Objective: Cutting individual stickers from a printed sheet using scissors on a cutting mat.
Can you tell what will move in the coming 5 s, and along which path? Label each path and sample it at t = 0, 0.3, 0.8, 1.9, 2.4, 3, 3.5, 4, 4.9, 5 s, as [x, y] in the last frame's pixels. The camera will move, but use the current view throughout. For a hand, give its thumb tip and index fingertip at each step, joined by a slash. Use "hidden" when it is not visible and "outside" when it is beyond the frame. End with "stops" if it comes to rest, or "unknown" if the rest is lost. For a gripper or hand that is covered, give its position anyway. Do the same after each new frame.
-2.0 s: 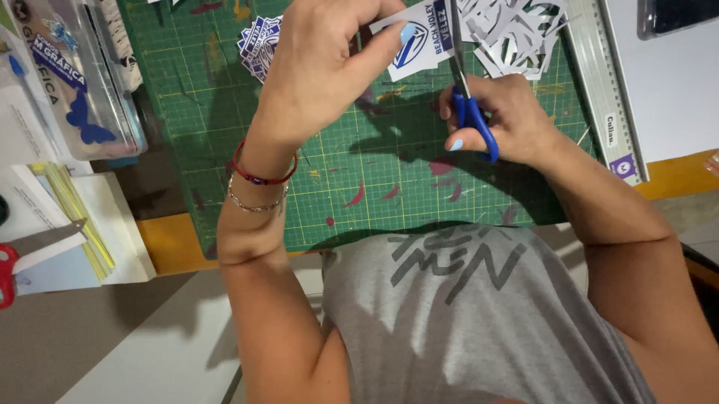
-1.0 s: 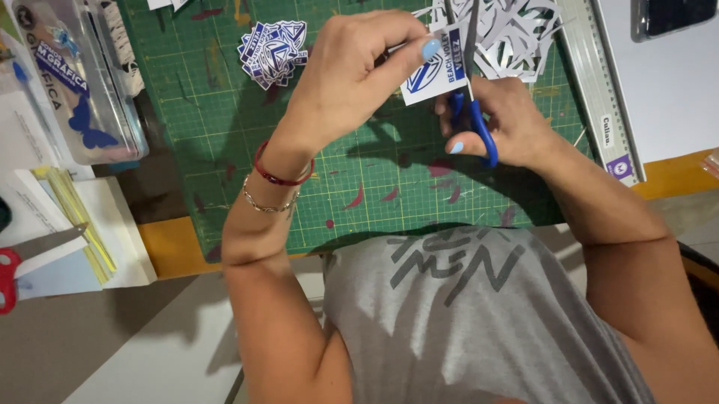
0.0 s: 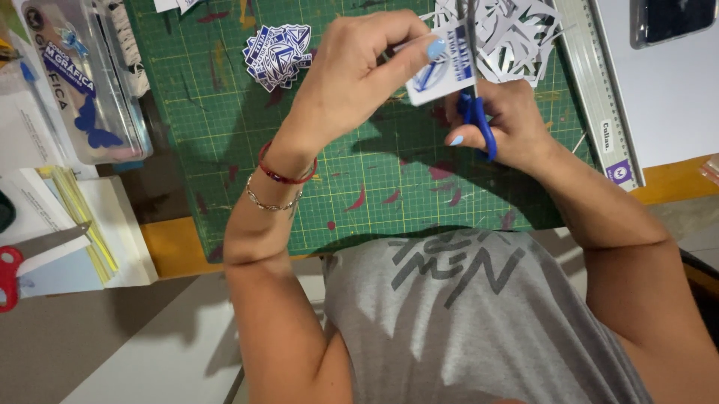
blue-handled scissors: [474, 88] [485, 77] [472, 87] [467, 90] [474, 88] [472, 92] [478, 89] [470, 90] [464, 97] [463, 98]
blue and white shield sticker: [440, 67] [447, 35] [431, 31] [424, 39] [436, 31] [447, 43] [452, 39] [454, 29] [468, 31] [467, 35]
left hand: [435, 43]/[417, 69] [436, 47]/[438, 55] [413, 21]/[390, 51] [412, 22]/[369, 54] [427, 38]/[416, 73] [440, 48]/[410, 76] [448, 49]/[430, 77] [432, 41]/[414, 65] [425, 37]/[409, 62] [427, 41]/[404, 67]
right hand: [451, 142]/[454, 123] [459, 133]/[462, 116] [452, 148]/[447, 114] [453, 152]/[453, 125] [454, 152]/[454, 123] [456, 158]/[447, 121] [463, 156]/[450, 122] [454, 161]/[452, 126] stops

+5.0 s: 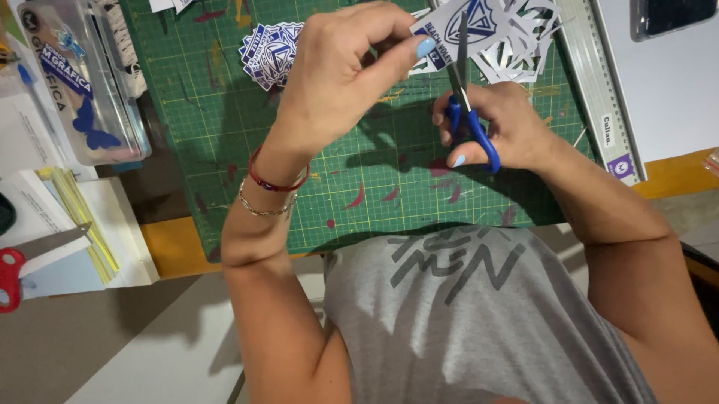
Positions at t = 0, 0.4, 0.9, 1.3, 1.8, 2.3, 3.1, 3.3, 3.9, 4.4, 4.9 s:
blue-handled scissors: [461, 95] [461, 97] [458, 96] [462, 97] [462, 94] [468, 97] [485, 95] [487, 94] [485, 89] stops
blue and white shield sticker: [463, 31] [463, 34] [459, 37] [470, 45] [469, 42] [473, 48] [474, 49] [477, 49] [473, 47] [467, 45] [464, 49]
left hand: [422, 39]/[399, 65] [426, 41]/[397, 63] [423, 40]/[401, 58] [431, 49]/[410, 68] [434, 48]/[408, 69] [440, 70]/[402, 81] [459, 74]/[436, 113] [472, 76]/[449, 130] [466, 70]/[438, 119] [461, 67]/[441, 115] [446, 62]/[422, 102]
right hand: [451, 164]/[442, 128] [451, 163]/[441, 126] [450, 159]/[448, 134] [452, 164]/[441, 126] [450, 160]/[447, 130] [455, 163]/[446, 125] [483, 164]/[449, 122] [481, 161]/[464, 120] [469, 157]/[462, 117] [463, 153]/[452, 114] [460, 147]/[454, 119]

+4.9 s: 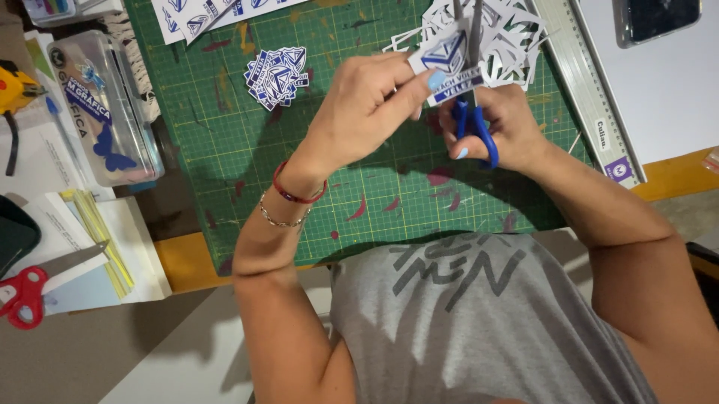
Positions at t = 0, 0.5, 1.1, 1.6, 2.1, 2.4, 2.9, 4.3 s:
blue-handled scissors: [471, 95] [470, 97] [466, 94] [459, 101] [457, 106] [459, 104] [448, 110] [448, 113]
blue and white shield sticker: [447, 64] [448, 74] [433, 72] [413, 68] [412, 78] [415, 78] [405, 70] [407, 81]
left hand: [431, 77]/[412, 114] [433, 86]/[406, 125] [419, 78]/[390, 118] [400, 52]/[369, 82] [403, 64]/[375, 88] [407, 64]/[377, 88] [401, 53]/[397, 61] [414, 61]/[398, 71]
right hand: [452, 156]/[446, 129] [455, 163]/[447, 132] [449, 159]/[450, 132] [444, 164]/[441, 132] [451, 168]/[447, 136] [451, 166]/[447, 139] [443, 173]/[442, 145] [444, 178]/[441, 147]

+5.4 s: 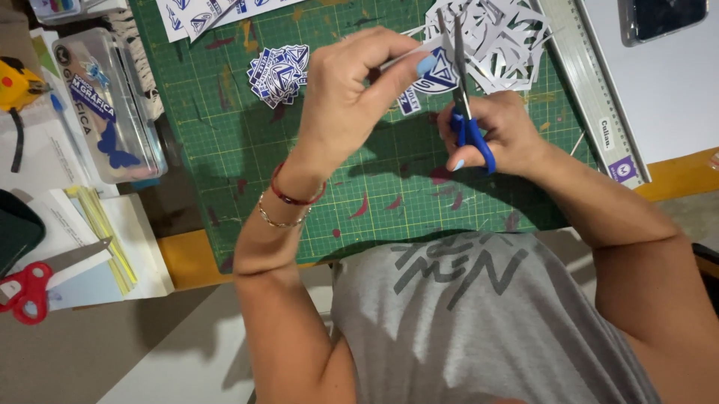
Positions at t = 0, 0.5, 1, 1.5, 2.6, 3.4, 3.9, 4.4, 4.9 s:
blue-handled scissors: [464, 103] [452, 117] [457, 116] [463, 109] [455, 118] [471, 99] [454, 108] stops
blue and white shield sticker: [427, 75] [410, 96] [418, 95] [434, 89] [413, 105] [437, 62] [422, 57] [425, 62] [427, 62]
left hand: [425, 58]/[422, 64] [419, 76]/[416, 79] [427, 74]/[417, 79] [437, 69]/[429, 75] [420, 80]/[419, 85] [428, 73]/[425, 83] [410, 52]/[392, 64] [415, 56]/[391, 75] [416, 57]/[395, 72]
right hand: [449, 169]/[446, 139] [448, 180]/[441, 144] [453, 179]/[447, 147] [451, 175]/[446, 145] [452, 182]/[444, 146] [454, 158]/[446, 133] [442, 172]/[437, 138] [446, 174]/[434, 135] [447, 172]/[434, 131]

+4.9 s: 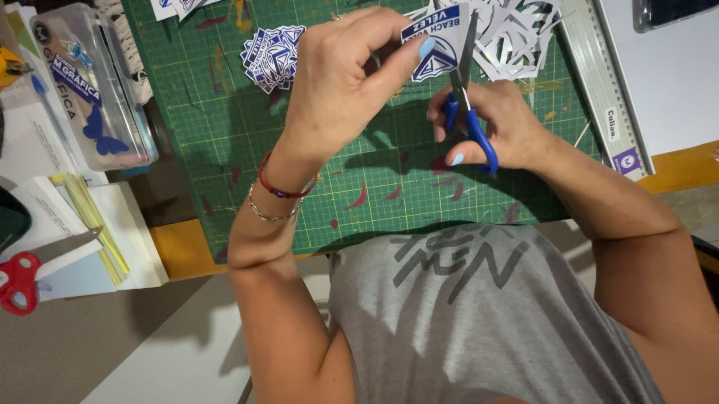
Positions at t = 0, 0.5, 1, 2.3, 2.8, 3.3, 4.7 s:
blue and white shield sticker: [434, 45] [431, 44] [425, 46] [432, 64] [427, 67] [424, 70] [476, 78]
left hand: [421, 40]/[399, 56] [420, 39]/[399, 57] [416, 39]/[398, 54] [423, 52]/[400, 71] [414, 56]/[393, 70] [410, 67]/[392, 68] [451, 83]/[426, 102]
right hand: [449, 164]/[437, 120] [448, 160]/[443, 129] [443, 159]/[447, 132] [447, 166]/[443, 133] [444, 164]/[445, 134] [444, 166]/[450, 137] [472, 163]/[449, 130]

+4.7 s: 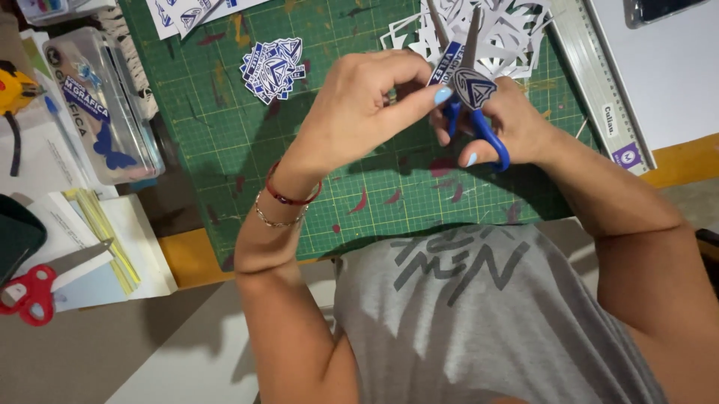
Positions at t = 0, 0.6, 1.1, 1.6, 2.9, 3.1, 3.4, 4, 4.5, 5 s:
blue and white shield sticker: [464, 82] [468, 85] [474, 70] [474, 72] [441, 82] [437, 87] [435, 91] [417, 93] [431, 95] [430, 91]
left hand: [440, 88]/[417, 107] [440, 71]/[431, 90] [447, 73]/[441, 87] [448, 75]/[435, 96] [410, 62]/[407, 76] [411, 64]/[403, 80] [410, 67]/[402, 84] [398, 64]/[393, 77] [419, 65]/[410, 79] [416, 62]/[411, 76]
right hand: [465, 165]/[443, 133] [471, 169]/[442, 139] [467, 165]/[446, 140] [459, 166]/[447, 140] [447, 158]/[442, 123] [447, 160]/[442, 128] [451, 161]/[442, 128] stops

